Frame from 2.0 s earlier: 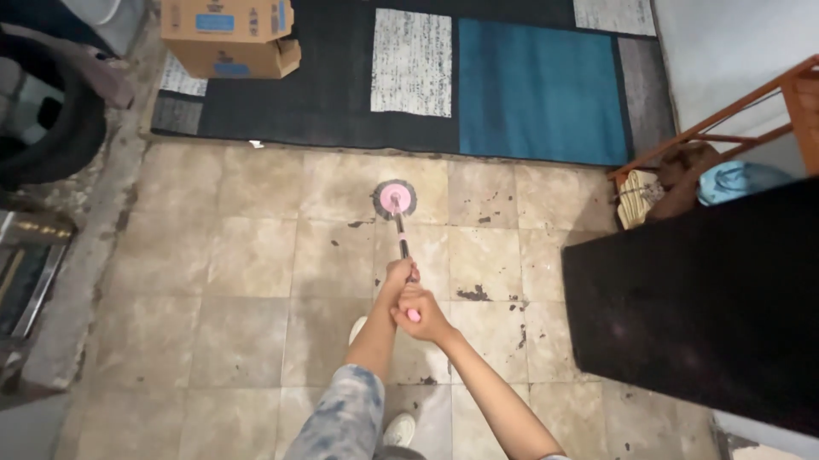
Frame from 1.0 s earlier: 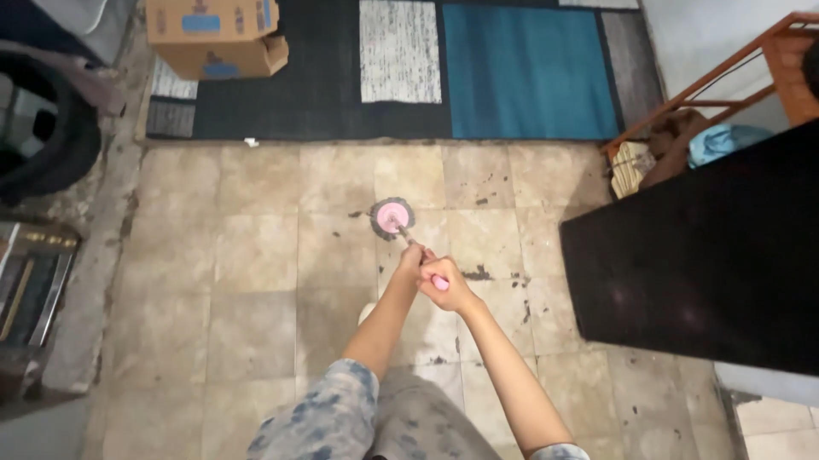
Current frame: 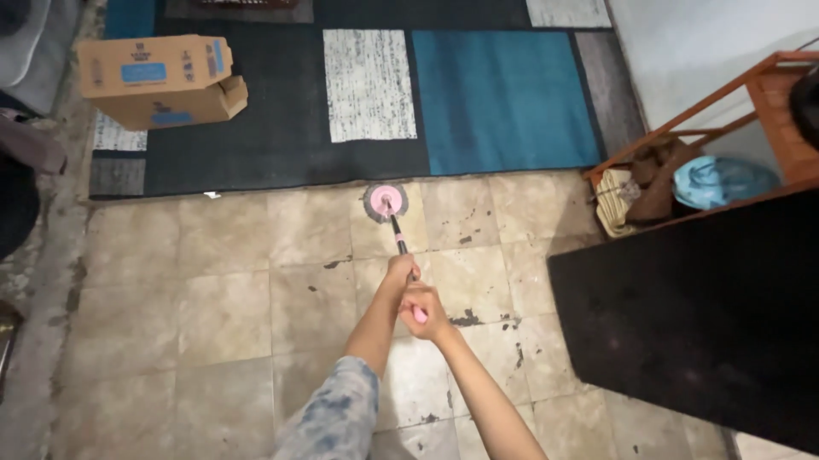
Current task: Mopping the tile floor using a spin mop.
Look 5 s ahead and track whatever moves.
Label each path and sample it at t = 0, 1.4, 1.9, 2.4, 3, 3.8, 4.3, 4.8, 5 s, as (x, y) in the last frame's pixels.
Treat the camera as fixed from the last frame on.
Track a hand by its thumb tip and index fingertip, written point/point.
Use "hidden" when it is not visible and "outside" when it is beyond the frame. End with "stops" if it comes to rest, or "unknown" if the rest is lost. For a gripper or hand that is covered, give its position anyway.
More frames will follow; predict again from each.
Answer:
pink spin mop: (395, 226) (306, 251) (313, 244) (320, 384) (282, 342) (286, 265) (304, 277) (286, 395) (290, 378)
left hand: (414, 251)/(414, 257) (342, 271)/(344, 278) (357, 293)/(360, 283) (366, 396)/(359, 387) (338, 362)/(336, 353) (329, 329)/(322, 326) (344, 320)/(345, 314) (335, 423)/(329, 417) (345, 401)/(337, 398)
right hand: (400, 309)/(409, 313) (309, 354)/(326, 353) (335, 314)/(339, 319) (315, 452)/(324, 445) (298, 384)/(311, 389) (278, 369)/(291, 371) (296, 364)/(307, 369) outside outside

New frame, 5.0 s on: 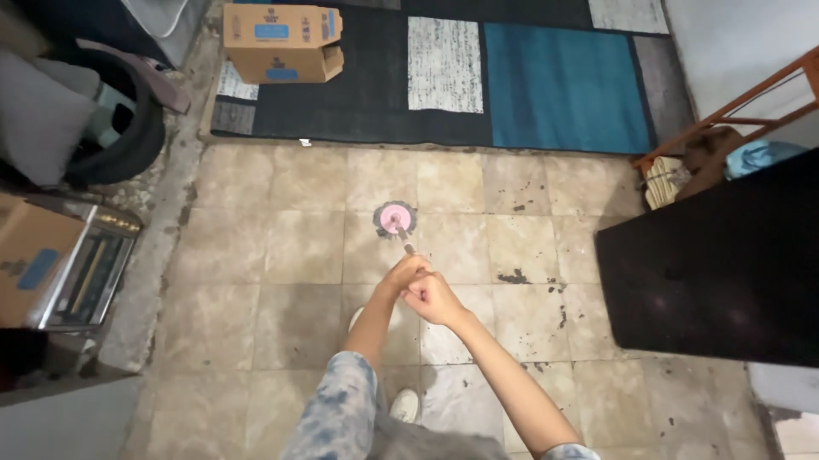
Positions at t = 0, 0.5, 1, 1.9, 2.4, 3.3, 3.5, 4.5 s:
pink spin mop: (402, 233) (389, 140) (381, 173) (361, 191) (361, 128) (329, 229) (323, 229) (308, 145)
left hand: (434, 274)/(426, 272) (410, 188)/(410, 192) (413, 220)/(408, 222) (388, 234)/(383, 240) (388, 168)/(382, 174) (335, 245)/(338, 247) (334, 256)/(333, 260) (310, 193)/(294, 169)
right hand: (403, 292)/(425, 298) (383, 191)/(394, 199) (383, 231)/(399, 239) (353, 258)/(367, 266) (351, 166)/(364, 177) (346, 246)/(347, 247) (341, 249)/(339, 254) (320, 193)/(319, 194)

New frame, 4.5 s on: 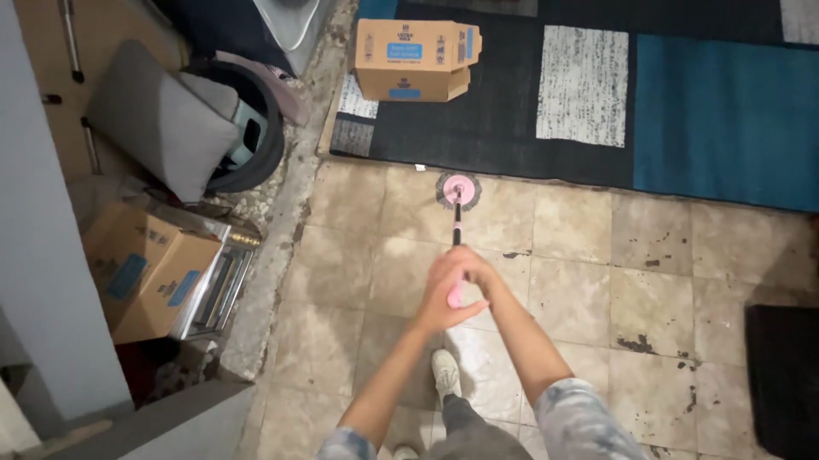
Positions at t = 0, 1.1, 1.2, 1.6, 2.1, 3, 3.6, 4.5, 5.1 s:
pink spin mop: (458, 218) (443, 259) (445, 237) (437, 226) (410, 312) (417, 207) (374, 291) (412, 187) (387, 225)
left hand: (475, 298)/(463, 273) (451, 354)/(436, 353) (455, 329)/(440, 328) (447, 302)/(432, 302) (420, 415)/(405, 415) (420, 255)/(401, 258) (390, 348)/(370, 343) (425, 227)/(409, 226) (399, 279)/(381, 272)
right hand: (451, 254)/(451, 257) (431, 287)/(431, 290) (434, 271)/(434, 273) (430, 259)/(430, 263) (410, 331)/(411, 336) (409, 226)/(409, 232) (394, 297)/(398, 296) (414, 219)/(416, 219) (397, 256)/(402, 250)

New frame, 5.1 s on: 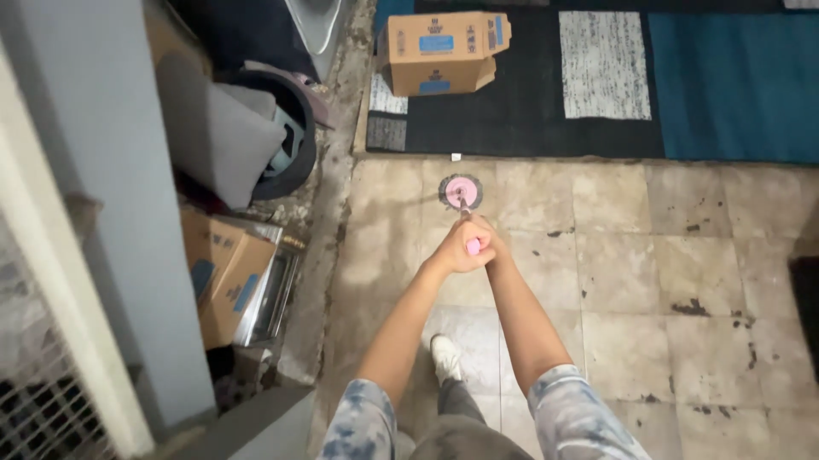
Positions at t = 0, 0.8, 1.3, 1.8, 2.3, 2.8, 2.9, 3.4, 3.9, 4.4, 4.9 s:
pink spin mop: (463, 204) (449, 212) (444, 169) (398, 265) (406, 248) (408, 183) (405, 189) (347, 299) (354, 271) (357, 196) (309, 301)
left hand: (491, 251)/(473, 245) (464, 264)/(451, 267) (469, 204)/(456, 207) (419, 316)/(407, 320) (422, 314)/(409, 315) (432, 234)/(419, 235) (426, 243)/(413, 244) (358, 364)/(341, 368) (368, 326)/(354, 330) (371, 266)/(359, 267) (322, 370)/(307, 375)
right hand: (468, 236)/(471, 232) (444, 240)/(442, 247) (435, 206)/(437, 191) (388, 292)/(389, 290) (394, 282)/(408, 283) (399, 217)/(414, 217) (391, 224)/(405, 220) (343, 339)/(350, 328) (353, 312)/(360, 302) (356, 248)/(369, 246) (303, 337)/(322, 332)

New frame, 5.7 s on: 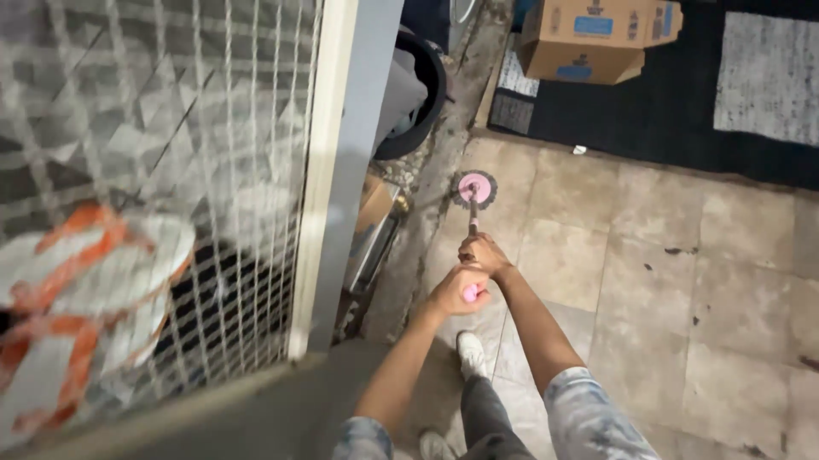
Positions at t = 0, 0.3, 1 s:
pink spin mop: (473, 213) (484, 157) (501, 188)
left hand: (486, 293)/(475, 291) (498, 229)/(488, 226) (528, 240)/(526, 194)
right hand: (460, 263)/(467, 263) (467, 212)/(473, 209) (508, 202)/(514, 216)

